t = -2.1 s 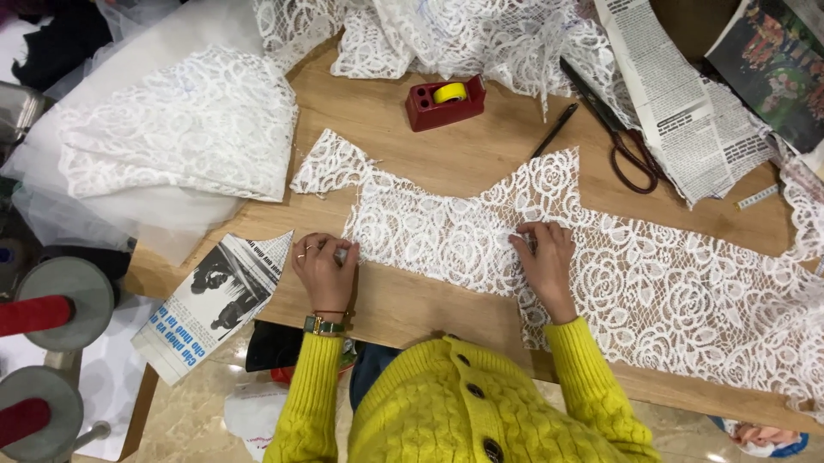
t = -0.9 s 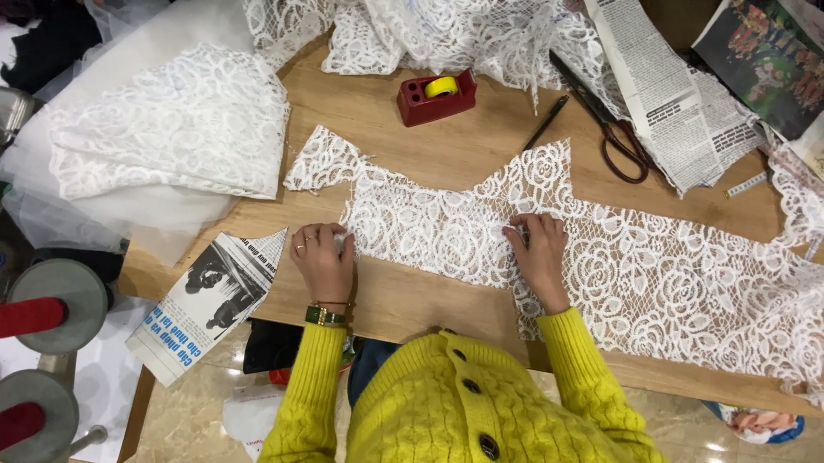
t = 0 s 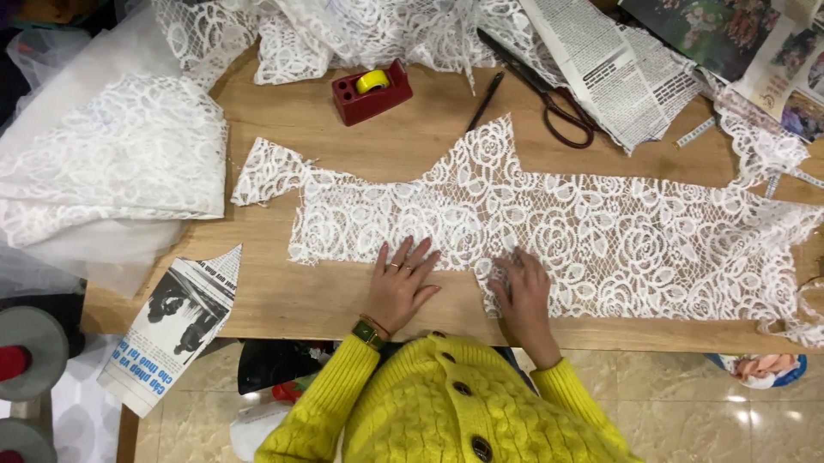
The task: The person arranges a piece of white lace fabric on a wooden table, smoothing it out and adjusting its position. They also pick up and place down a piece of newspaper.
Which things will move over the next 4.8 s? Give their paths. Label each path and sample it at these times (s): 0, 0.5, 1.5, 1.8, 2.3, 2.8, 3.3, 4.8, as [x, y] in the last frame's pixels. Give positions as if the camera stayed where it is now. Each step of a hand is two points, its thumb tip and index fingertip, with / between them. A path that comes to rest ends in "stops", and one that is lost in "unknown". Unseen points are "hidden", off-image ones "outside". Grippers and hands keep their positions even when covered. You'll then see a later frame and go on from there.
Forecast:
long irregular white lace fabric: [525, 229] [525, 229] [515, 221] [529, 213] [540, 213] [534, 213] [535, 214] [544, 223]
small white lace scrap: [757, 139] [757, 139] [757, 139] [757, 139] [796, 102] [808, 114] stops
left hand: [441, 287]/[439, 253] [501, 275]/[492, 239] [574, 280]/[580, 237] [577, 280]/[576, 239] [577, 279]/[571, 243] [579, 280]/[573, 243] [577, 280]/[574, 240] [559, 298]/[550, 258]
right hand: [489, 280]/[496, 260] [530, 296]/[531, 273] [784, 293]/[805, 280] [798, 211]/[799, 207] [780, 143]/[813, 112] outside/[813, 224] outside [627, 209]/[623, 186]

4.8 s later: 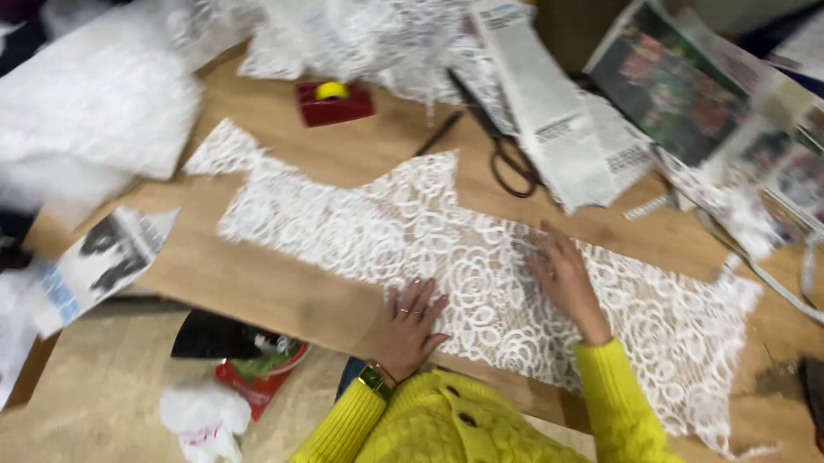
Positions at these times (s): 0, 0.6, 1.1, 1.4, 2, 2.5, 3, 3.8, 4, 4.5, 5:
long white lace panel: hidden hidden hidden hidden hidden [478, 57] [492, 86] [467, 23] outside [575, 172] [597, 265]
long newspaper cutout: [551, 116] [551, 116] [551, 116] [551, 116] [543, 104] [546, 53] [539, 79] [549, 106] stops
left hand: [450, 335]/[446, 293] [305, 328]/[284, 299] [317, 310]/[302, 275] [314, 308]/[299, 277] [314, 309]/[299, 281] [310, 307]/[298, 281] [309, 305]/[296, 281] [310, 308]/[295, 282] [311, 308]/[296, 282] [403, 285]/[431, 281] [409, 180]/[435, 202]
right hand: [530, 260]/[528, 236] [415, 299]/[410, 278] [442, 280]/[444, 261] [470, 284]/[472, 266] [532, 155]/[534, 149] [587, 76]/[585, 81] [529, 122]/[537, 107] unknown

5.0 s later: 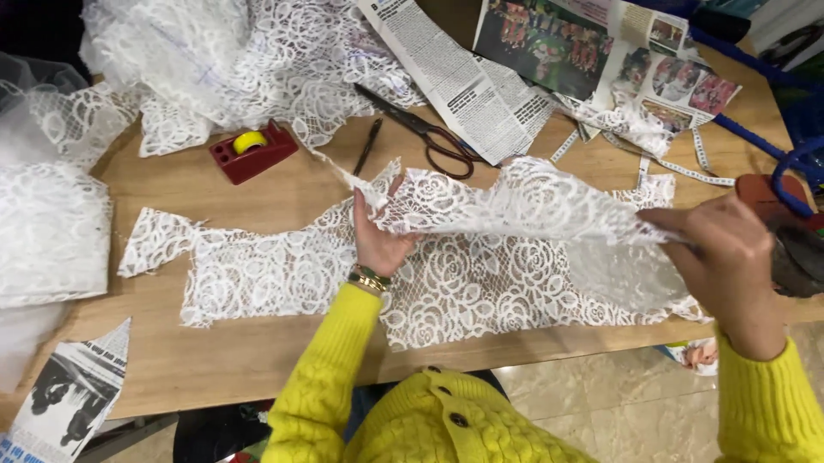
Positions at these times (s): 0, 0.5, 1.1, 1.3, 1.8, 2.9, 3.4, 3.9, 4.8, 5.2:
long white lace panel: [547, 212] [568, 213] [563, 219] [560, 218] [561, 217] [518, 221] [493, 252] [489, 254] [523, 244] [527, 243]
dark pen: [367, 147] [367, 147] [367, 147] [367, 147] [358, 134] [330, 137] stops
left hand: [356, 190]/[386, 203] [319, 136]/[343, 125] [325, 177]/[324, 146] [324, 138]/[325, 134] [334, 147]/[336, 145] [430, 262]/[442, 248] [410, 304]/[414, 296] [384, 305]/[387, 292] [490, 286]/[476, 258] [519, 290]/[478, 243]
right hand: [657, 222]/[643, 216] [636, 206]/[629, 198] [622, 214]/[613, 202] [624, 214]/[614, 202] [622, 215]/[611, 205] [626, 236]/[658, 274] [579, 277]/[578, 260] [595, 266]/[601, 252] [517, 272]/[509, 271] [528, 264]/[519, 269]

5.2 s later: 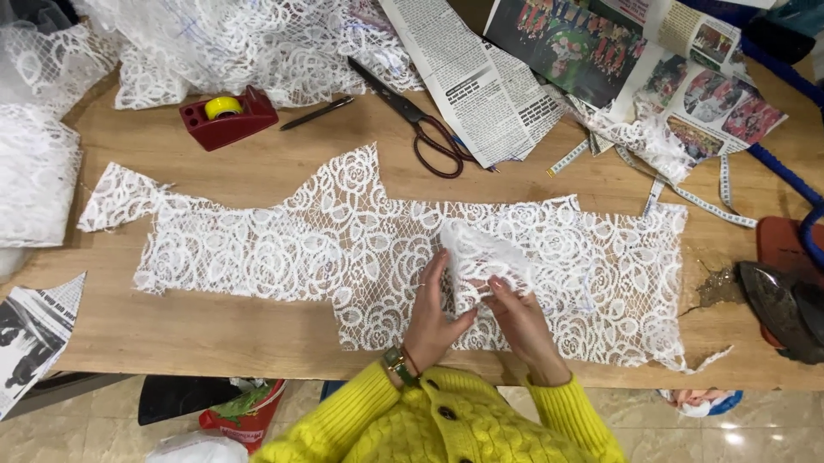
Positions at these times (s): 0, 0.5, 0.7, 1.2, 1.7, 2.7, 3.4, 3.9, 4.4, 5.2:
long white lace panel: [502, 260] [635, 291] [651, 303] [460, 268] [471, 264] [475, 274] [466, 281] [465, 284] stops
left hand: [480, 310]/[445, 252] [491, 319]/[512, 296] [441, 306]/[449, 295] [379, 227]/[363, 209] [370, 299]/[340, 271] [364, 317]/[339, 303] [352, 328]/[328, 308] stops
right hand: [496, 283]/[487, 286] [709, 332]/[701, 297] [782, 323]/[770, 287] [592, 274]/[599, 252] [576, 269]/[606, 252] [598, 281]/[609, 269] [595, 293]/[604, 279] [599, 291]/[607, 279] [597, 273]/[604, 261] [583, 251]/[583, 243]

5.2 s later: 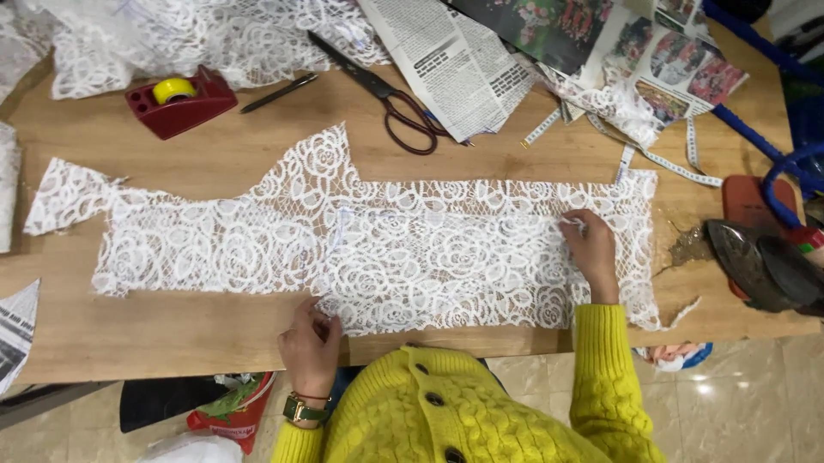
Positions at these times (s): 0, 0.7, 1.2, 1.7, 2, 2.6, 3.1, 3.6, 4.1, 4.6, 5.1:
long white lace panel: [451, 268] [443, 263] [433, 270] [424, 278] [414, 284] [401, 275] [391, 272] [388, 271] [417, 268] [431, 267] [435, 266]
left hand: [335, 321]/[316, 301] [344, 319]/[323, 311] [336, 317]/[326, 316] [320, 322]/[316, 311] [317, 323]/[312, 300] [318, 328]/[316, 298] [312, 329]/[315, 300] [312, 331]/[315, 300] [319, 323]/[325, 304] stops
right hand: [565, 222]/[565, 214] [563, 216]/[564, 208] [475, 234]/[471, 229] [375, 310]/[366, 302] [342, 313]/[335, 298] [335, 290]/[335, 283] [328, 287]/[331, 287] [321, 290]/[328, 289] [536, 260]/[544, 258] [565, 261]/[569, 263] [577, 263]/[583, 267]

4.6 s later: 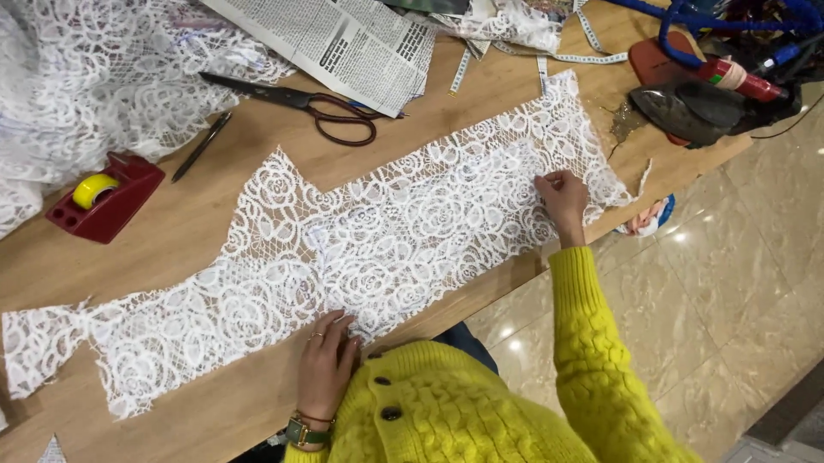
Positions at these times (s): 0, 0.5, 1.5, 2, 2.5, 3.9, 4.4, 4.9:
long white lace panel: [431, 238] [435, 236] [433, 242] [423, 245] [408, 252] stops
left hand: [355, 340]/[351, 316] [356, 340]/[352, 318] [365, 343]/[366, 339] [363, 342]/[365, 337] [362, 342]/[364, 337] [355, 335]/[358, 333] [350, 334]/[352, 330] [279, 329]/[249, 310]
right hand: [537, 180]/[541, 180] [547, 176]/[553, 177] [539, 183]/[547, 171] [486, 194]/[487, 182] [406, 217]/[403, 204] [373, 242]/[367, 231] [371, 243]/[365, 232] [315, 282]/[305, 270]

